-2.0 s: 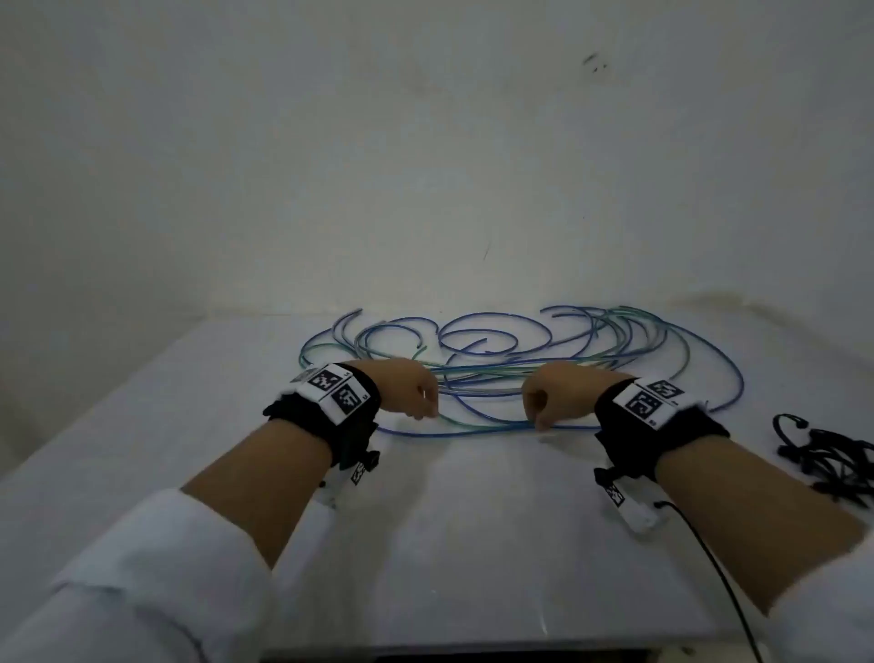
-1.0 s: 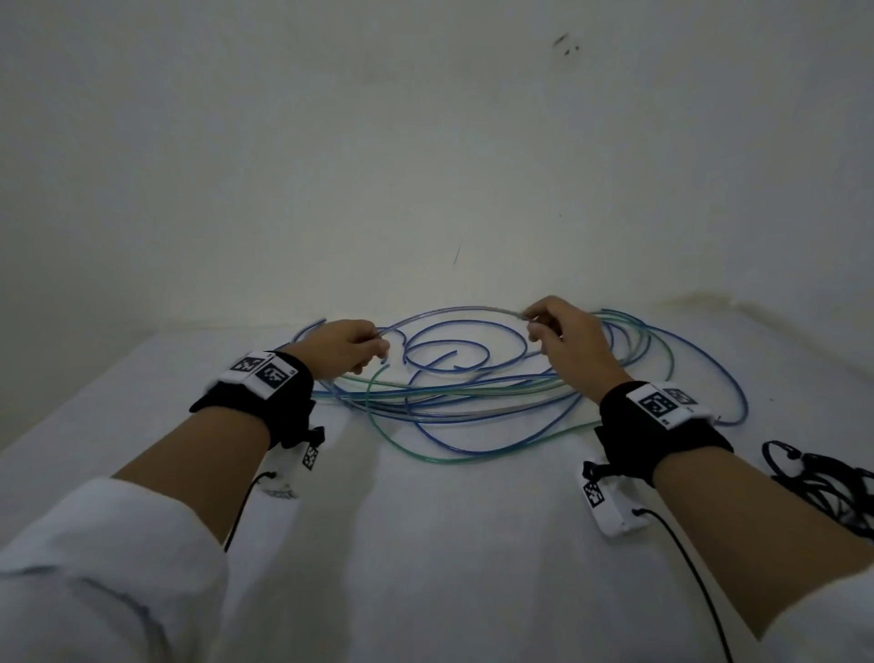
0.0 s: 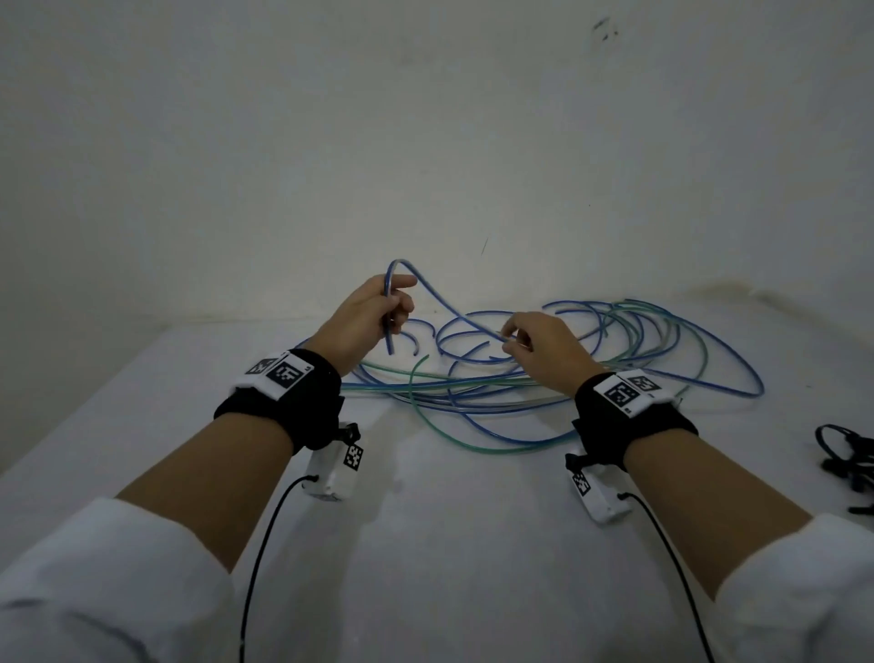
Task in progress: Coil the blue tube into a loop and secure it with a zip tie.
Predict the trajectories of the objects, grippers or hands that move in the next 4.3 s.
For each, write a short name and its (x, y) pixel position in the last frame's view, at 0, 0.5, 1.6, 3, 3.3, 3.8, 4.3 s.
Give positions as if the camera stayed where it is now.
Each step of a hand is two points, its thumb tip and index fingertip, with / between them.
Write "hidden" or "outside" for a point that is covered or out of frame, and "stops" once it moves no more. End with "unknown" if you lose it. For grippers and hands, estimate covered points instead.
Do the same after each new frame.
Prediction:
blue tube: (451, 309) (440, 344) (475, 320) (446, 338) (446, 332) (451, 337) (454, 341)
left hand: (392, 294)/(414, 285) (403, 288)/(422, 299) (444, 331)/(460, 351) (432, 329)/(439, 338) (447, 336)/(455, 344) (450, 344)/(435, 360) (444, 341)/(452, 363)
right hand: (504, 342)/(504, 337) (491, 360)/(480, 354) (514, 315)/(504, 322) (507, 345)/(504, 348) (494, 342)/(486, 346) (500, 333)/(501, 335) (489, 335)/(482, 348)

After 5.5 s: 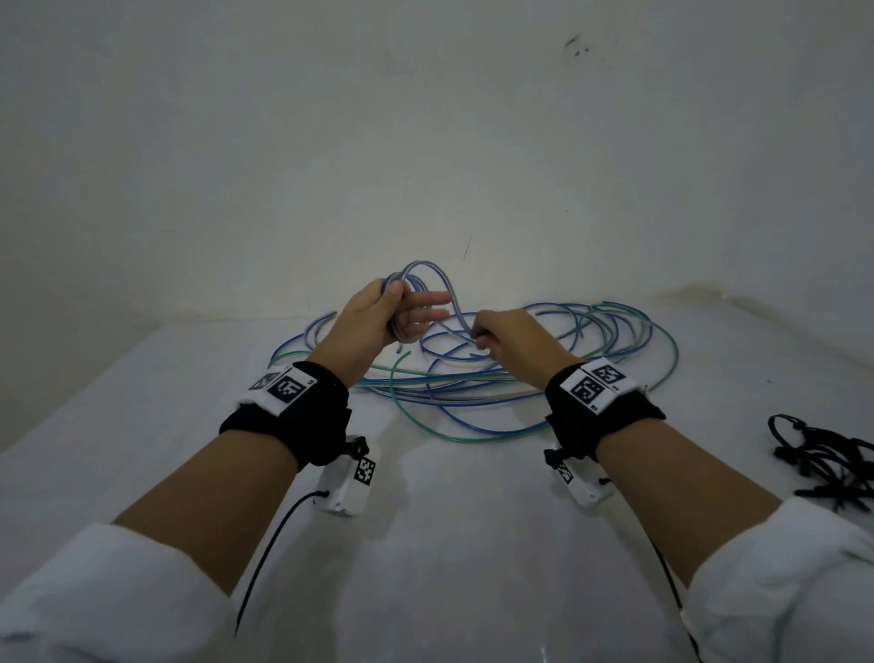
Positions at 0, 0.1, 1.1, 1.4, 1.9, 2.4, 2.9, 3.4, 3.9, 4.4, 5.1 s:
blue tube: (417, 297) (411, 295) (413, 331) (415, 327) (410, 330) (414, 338) (405, 342) (392, 326) (393, 335) (398, 332) (399, 313)
left hand: (399, 279)/(411, 294) (400, 277)/(420, 278) (410, 334)/(406, 344) (419, 334)/(411, 344) (408, 334)/(394, 350) (423, 345)/(406, 359) (408, 351)/(393, 366) (380, 313)/(385, 330) (396, 322)/(408, 342) (393, 312)/(395, 326) (404, 314)/(401, 324)
right hand: (489, 337)/(480, 340) (476, 345)/(467, 351) (479, 337)/(467, 338) (454, 345)/(453, 346) (456, 342)/(463, 351) (460, 337)/(466, 336) (457, 333)/(463, 351) (458, 308)/(458, 305) (470, 290)/(460, 290) (484, 303)/(473, 304) (456, 349)/(456, 338)

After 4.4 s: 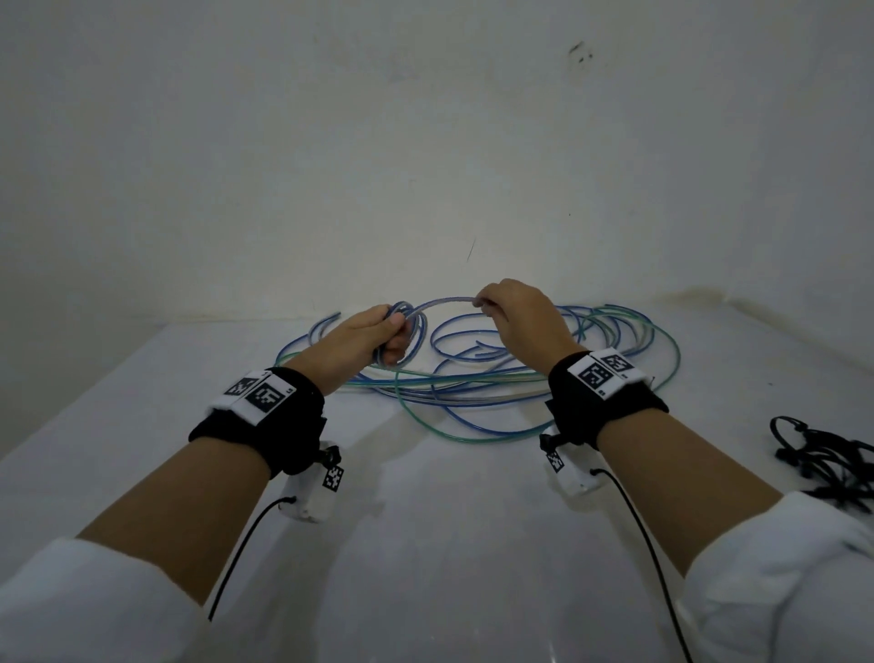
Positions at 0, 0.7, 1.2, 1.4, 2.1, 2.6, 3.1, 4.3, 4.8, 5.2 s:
blue tube: (404, 332) (405, 314) (423, 323) (410, 317) (401, 316) (419, 315) (433, 328) (432, 341) (434, 340) (437, 349)
left hand: (400, 312)/(403, 327) (410, 314)/(407, 325) (423, 326)/(426, 339) (406, 316)/(414, 328) (393, 294)/(405, 306) (404, 291)/(423, 302) (437, 312)/(444, 318) (436, 339)/(444, 341) (432, 324)/(445, 333) (434, 325)/(449, 343)
right hand: (489, 304)/(478, 305) (462, 350)/(462, 338) (446, 328)/(447, 327) (462, 319)/(457, 317) (474, 329)/(457, 328) (449, 331)/(449, 333) (444, 332)/(441, 344) (443, 334)/(441, 320) (443, 347)/(433, 307) (450, 340)/(442, 328)

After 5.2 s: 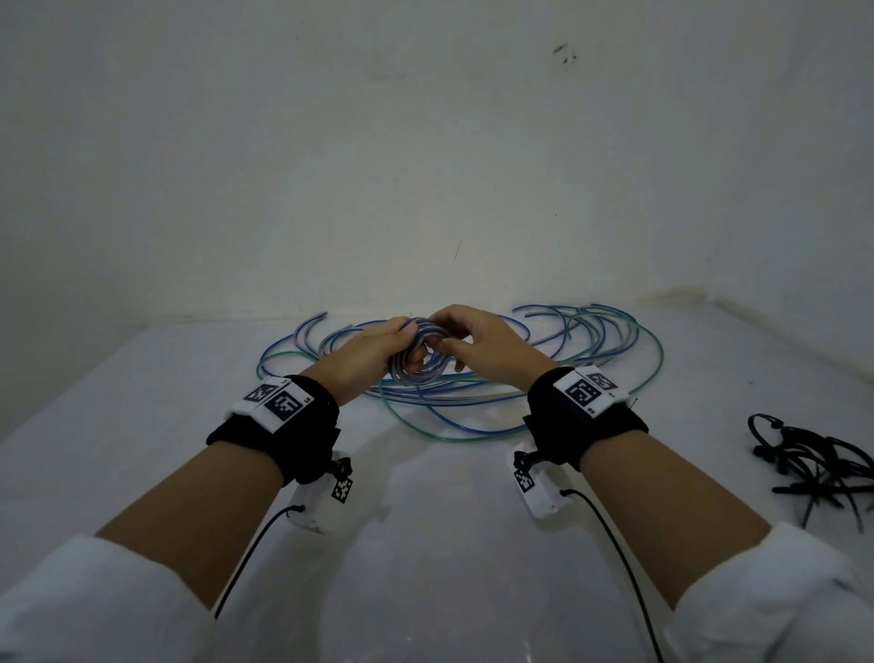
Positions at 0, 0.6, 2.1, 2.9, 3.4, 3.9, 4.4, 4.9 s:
blue tube: (419, 349) (430, 347) (428, 358) (439, 323) (440, 332) (438, 332) (453, 341) (511, 345)
left hand: (415, 324)/(431, 342) (422, 328)/(442, 338) (419, 299)/(421, 324) (414, 308)/(425, 278) (424, 322)/(425, 276) (420, 321)/(434, 294) (435, 330)/(452, 305) (504, 335)/(520, 330)
right hand: (432, 340)/(425, 327) (447, 335)/(435, 328) (434, 344)/(428, 339) (459, 302)/(452, 327) (450, 314)/(444, 313) (454, 312)/(445, 301) (459, 303)/(459, 309) (518, 312)/(511, 312)

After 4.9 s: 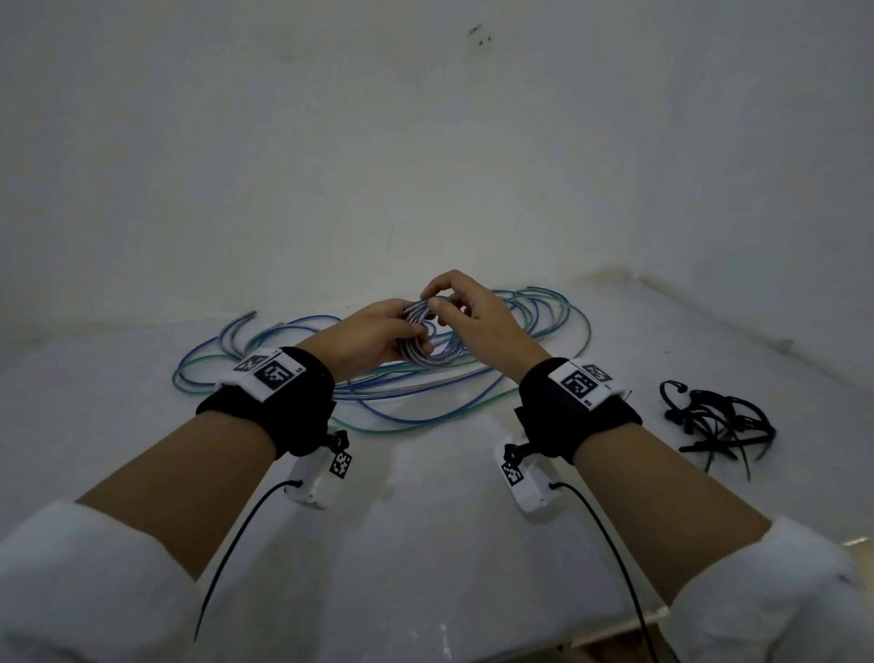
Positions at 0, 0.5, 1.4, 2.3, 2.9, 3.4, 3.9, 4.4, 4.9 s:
blue tube: (429, 332) (490, 334) (586, 343) (511, 340) (471, 334) (396, 334) (360, 338) (344, 347) (343, 348)
black zip tie: (668, 392) (669, 394) (671, 396) (591, 444) (548, 381) (446, 324) (388, 300) (364, 311) (366, 330)
left hand: (421, 323)/(438, 316) (477, 303)/(496, 320) (577, 310)/(581, 336) (503, 306)/(506, 332) (465, 304)/(466, 328) (382, 298)/(380, 311) (343, 304)/(340, 316) (338, 305)/(333, 317) (336, 309)/(338, 305)
right hand: (434, 299)/(427, 299) (493, 302)/(484, 300) (666, 387)/(668, 371) (581, 403)/(587, 404) (540, 358)/(544, 340) (448, 328)/(447, 334) (386, 320)/(378, 322) (350, 333)/(350, 331) (357, 346)/(360, 337)

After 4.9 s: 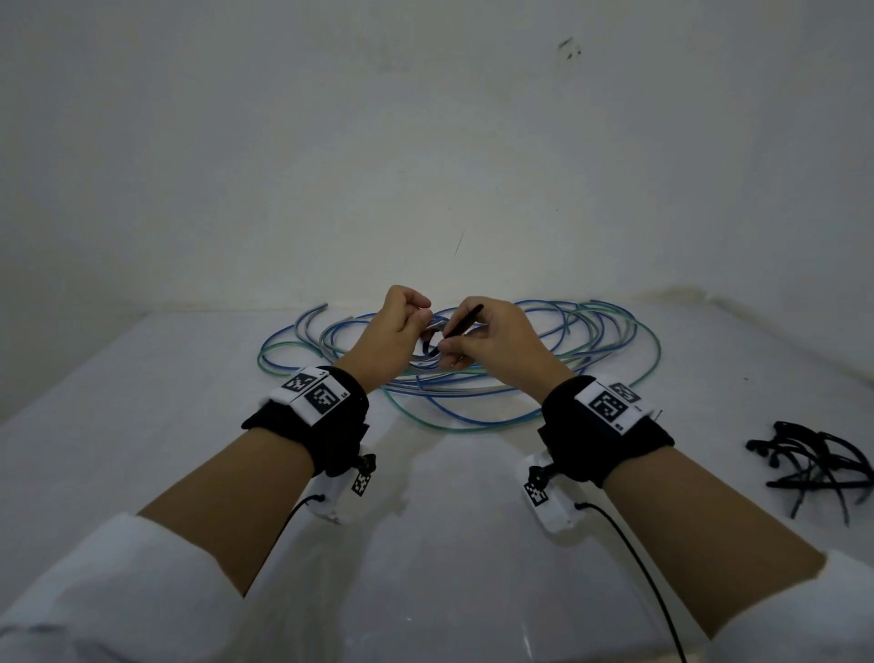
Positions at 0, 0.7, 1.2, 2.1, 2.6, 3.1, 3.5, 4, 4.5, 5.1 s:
blue tube: (426, 344) (433, 351) (432, 365) (419, 343) (417, 343) (419, 344) (419, 345) (417, 346) (423, 368) (428, 366)
black zip tie: (453, 329) (442, 336) (435, 339) (438, 312) (426, 325) (427, 325) (435, 329) (438, 324) (442, 331) (439, 324)
left hand: (423, 307)/(425, 303) (430, 313)/(424, 308) (430, 321)/(433, 339) (411, 303)/(417, 300) (410, 303)/(415, 301) (412, 308)/(417, 307) (417, 312)/(422, 313) (418, 314)/(425, 314) (424, 337)/(433, 336) (429, 329)/(432, 333)
right hand: (443, 344)/(448, 336) (442, 342)/(455, 337) (444, 333)/(453, 337) (440, 296)/(440, 316) (426, 320)/(424, 330) (429, 315)/(434, 326) (434, 310)/(431, 310) (437, 298)/(451, 300) (455, 294)/(464, 293) (440, 278)/(440, 291)

